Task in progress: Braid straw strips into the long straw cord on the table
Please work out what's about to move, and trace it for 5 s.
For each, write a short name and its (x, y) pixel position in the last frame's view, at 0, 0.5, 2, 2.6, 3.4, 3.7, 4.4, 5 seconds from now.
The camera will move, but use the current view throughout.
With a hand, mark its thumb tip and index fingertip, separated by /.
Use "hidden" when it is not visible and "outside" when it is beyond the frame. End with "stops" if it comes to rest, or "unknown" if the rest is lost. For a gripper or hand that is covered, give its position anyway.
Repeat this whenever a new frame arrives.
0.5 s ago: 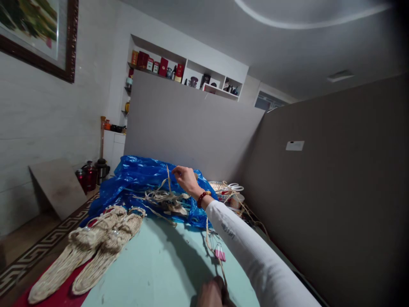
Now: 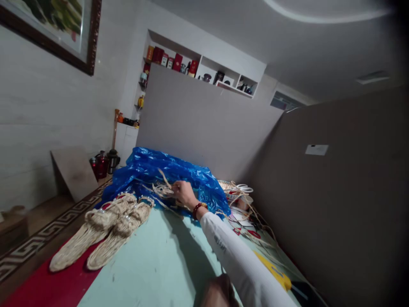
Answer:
long braided straw cord: (220, 251) (221, 254) (222, 256) (223, 270) (233, 266) (230, 265) (233, 270) (229, 268)
loose straw strip: (166, 181) (176, 169) (176, 188) (209, 243) (252, 279) (253, 293) (235, 296) hidden
right hand: (175, 187)/(173, 189) (181, 174)/(179, 167) (179, 186)/(182, 185) (213, 251)/(206, 224) (260, 266)/(254, 271) (254, 285)/(252, 289) (239, 286)/(232, 288) (234, 287)/(234, 297)

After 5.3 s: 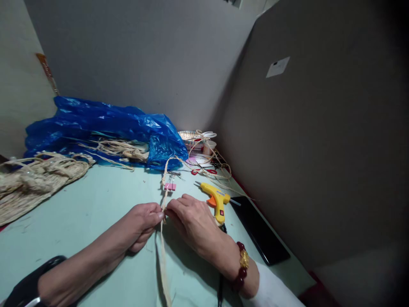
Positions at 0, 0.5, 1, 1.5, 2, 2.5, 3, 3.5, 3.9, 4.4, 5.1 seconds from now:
left hand: (168, 210)/(157, 220) (163, 212)/(159, 226) (165, 217)/(158, 227) (171, 216)/(161, 224) (170, 210)/(164, 221) (164, 213)/(160, 230) (161, 218)/(157, 231) (164, 229)/(169, 236) (157, 238)/(171, 239) (167, 208)/(166, 208) (168, 217)/(167, 219)
right hand: (169, 212)/(173, 220) (171, 220)/(171, 229) (163, 234)/(161, 240) (161, 237)/(159, 241) (167, 210)/(164, 204) (170, 221)/(167, 235) (168, 214)/(172, 231) (168, 219)/(178, 231) (166, 217)/(171, 232) (164, 213)/(167, 229) (170, 220)/(170, 234)

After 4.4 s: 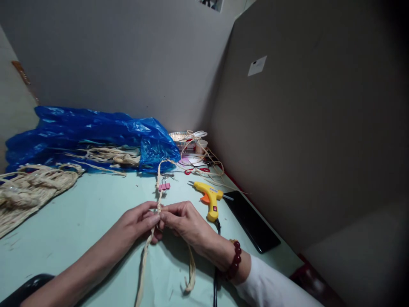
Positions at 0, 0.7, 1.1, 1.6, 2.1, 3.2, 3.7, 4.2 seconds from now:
left hand: (160, 210)/(159, 210) (161, 218)/(161, 221) (160, 217)/(150, 231) (161, 219)/(154, 233) (161, 220)/(153, 232) (166, 221)/(155, 235) (157, 222)/(155, 237) (155, 227)/(160, 236)
right hand: (156, 214)/(160, 230) (163, 221)/(165, 235) (166, 227)/(167, 237) (164, 225)/(170, 234) (157, 229)/(162, 239) (164, 225)/(159, 238) (161, 220)/(162, 235) (157, 217)/(155, 227)

